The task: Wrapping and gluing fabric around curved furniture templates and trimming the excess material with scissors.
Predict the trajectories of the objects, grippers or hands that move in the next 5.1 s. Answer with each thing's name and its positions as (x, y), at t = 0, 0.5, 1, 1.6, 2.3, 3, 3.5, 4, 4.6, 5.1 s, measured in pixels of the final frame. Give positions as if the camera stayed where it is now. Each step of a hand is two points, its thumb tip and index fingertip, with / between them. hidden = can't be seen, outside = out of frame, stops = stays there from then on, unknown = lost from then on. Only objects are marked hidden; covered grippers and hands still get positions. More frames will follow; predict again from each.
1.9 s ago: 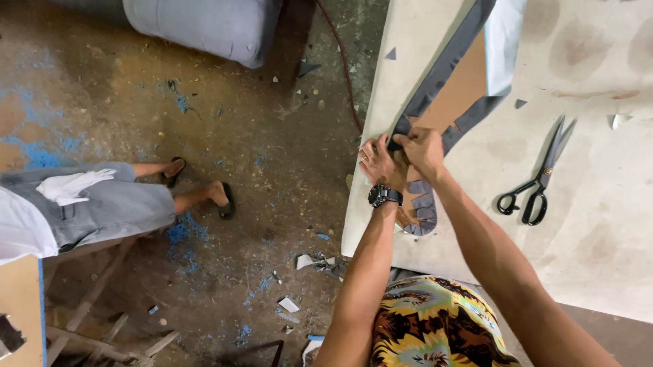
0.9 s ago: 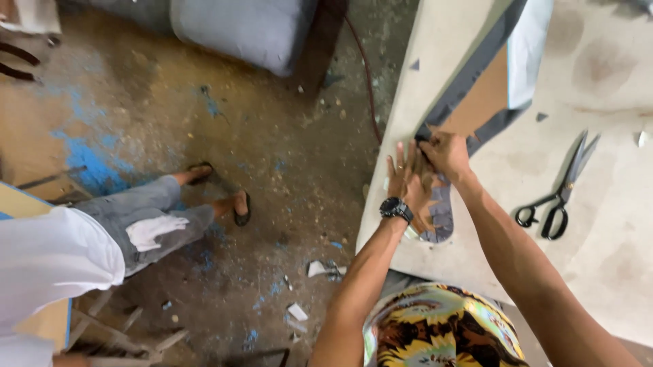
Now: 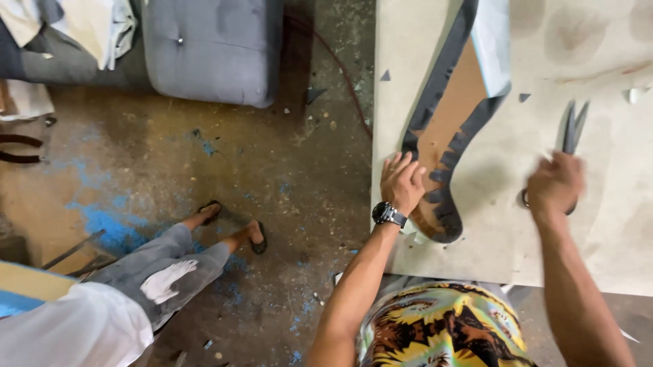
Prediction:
long curved template wrapped in gray fabric: (449, 117) (450, 118) (451, 124) (451, 125) (462, 123) (469, 126) (466, 122) (456, 118) stops
black-handled scissors: (566, 158) (567, 163) (520, 175) (456, 160) (491, 155) (463, 139) (457, 134) (597, 167) (605, 183) (605, 183)
left hand: (419, 165)/(419, 163) (395, 138)/(416, 127) (405, 136)/(413, 142) (409, 137)/(415, 143) (406, 153)/(411, 157) (422, 150)/(429, 149) (430, 154)/(437, 152) (344, 301)/(341, 305) (397, 166)/(392, 161) (415, 163)/(405, 145)
right hand: (538, 165)/(540, 157) (541, 200)/(567, 191) (539, 224)/(561, 205) (482, 205)/(498, 169) (537, 189)/(553, 180) (531, 156)/(535, 150) (518, 164)/(531, 134) (588, 211)/(599, 201) (426, 147)/(430, 161) (422, 139)/(423, 144)

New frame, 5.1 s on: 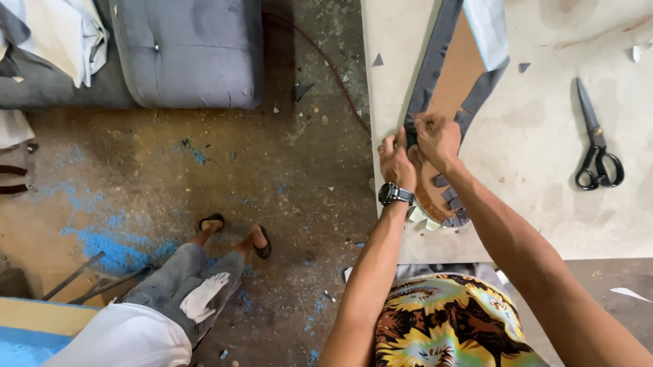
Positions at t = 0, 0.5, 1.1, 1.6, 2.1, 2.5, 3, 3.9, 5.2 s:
long curved template wrapped in gray fabric: (447, 97) (433, 105) (436, 94) (430, 119) (425, 110) (426, 115) (421, 110) (422, 105) (421, 100)
left hand: (413, 148)/(401, 130) (404, 151)/(406, 139) (422, 138)/(420, 106) (426, 82)/(438, 68) (389, 153)/(427, 155) (399, 154)/(434, 154) (410, 162)/(420, 155) (418, 157)/(419, 148) (397, 154)/(426, 144)
right hand: (418, 122)/(419, 127) (413, 126)/(417, 130) (429, 113)/(427, 114) (491, 172)/(487, 171) (408, 167)/(413, 172) (417, 163)/(416, 171) (417, 160)/(418, 168) (379, 167)/(411, 167) (373, 154)/(402, 161)

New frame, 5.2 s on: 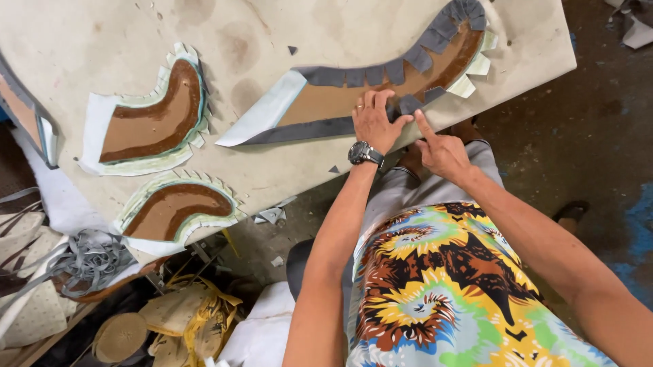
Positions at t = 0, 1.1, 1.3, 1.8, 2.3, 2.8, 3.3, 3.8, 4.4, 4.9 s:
left hand: (412, 120)/(392, 96) (386, 104)/(387, 93) (385, 103)/(386, 92) (441, 99)/(431, 87) (435, 83)/(422, 85) (432, 80)/(421, 85) (427, 87)/(413, 87) (426, 87)/(413, 90) (413, 82)/(413, 70) (450, 68)/(438, 76)
right hand: (420, 142)/(418, 111) (386, 136)/(401, 112) (394, 136)/(393, 105) (450, 103)/(440, 78) (449, 102)/(442, 69) (445, 120)/(437, 84) (437, 117)/(436, 83) (430, 130)/(426, 95) (493, 99)/(498, 80) (483, 50)/(466, 42)

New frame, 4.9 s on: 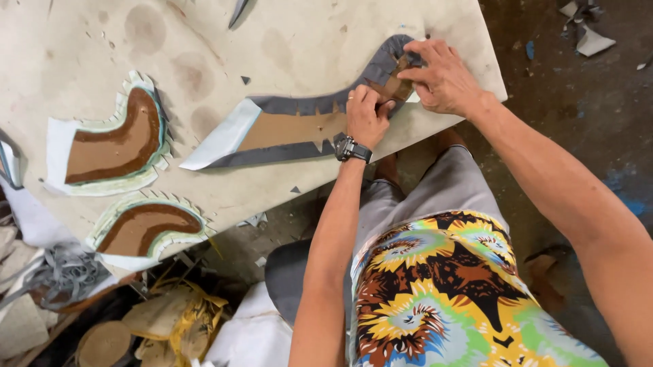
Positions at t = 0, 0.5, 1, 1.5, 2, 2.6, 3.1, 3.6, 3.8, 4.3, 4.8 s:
left hand: (390, 100)/(380, 108) (390, 97)/(382, 104) (392, 99)/(382, 103) (392, 102)/(381, 104) (393, 100)/(385, 89) (407, 75)/(397, 83) (402, 74)/(394, 85) (405, 76)/(394, 84) (406, 78)/(395, 85) (397, 90)/(394, 80) (423, 67)/(417, 76)
right hand: (418, 85)/(403, 78) (412, 137)/(401, 111) (409, 131)/(396, 100) (397, 148)/(386, 116) (440, 86)/(435, 71) (440, 73)/(411, 58) (437, 104)/(416, 82) (422, 102)/(405, 83) (418, 114)/(405, 90) (461, 65)/(459, 48) (422, 69)/(430, 54)

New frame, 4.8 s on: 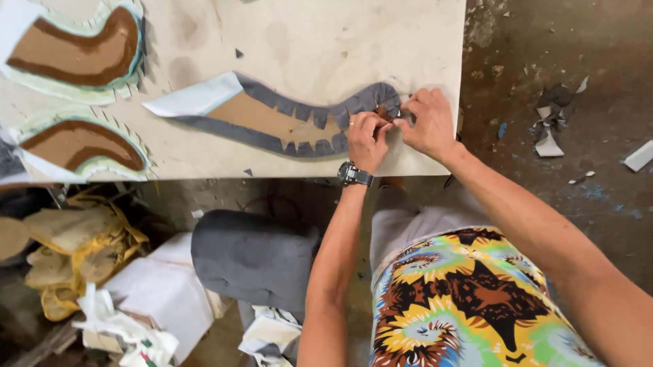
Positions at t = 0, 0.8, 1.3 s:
left hand: (392, 123)/(384, 129) (381, 116)/(379, 120) (382, 113)/(376, 116)
right hand: (393, 123)/(404, 113) (395, 126)/(392, 89) (395, 140)/(388, 118)

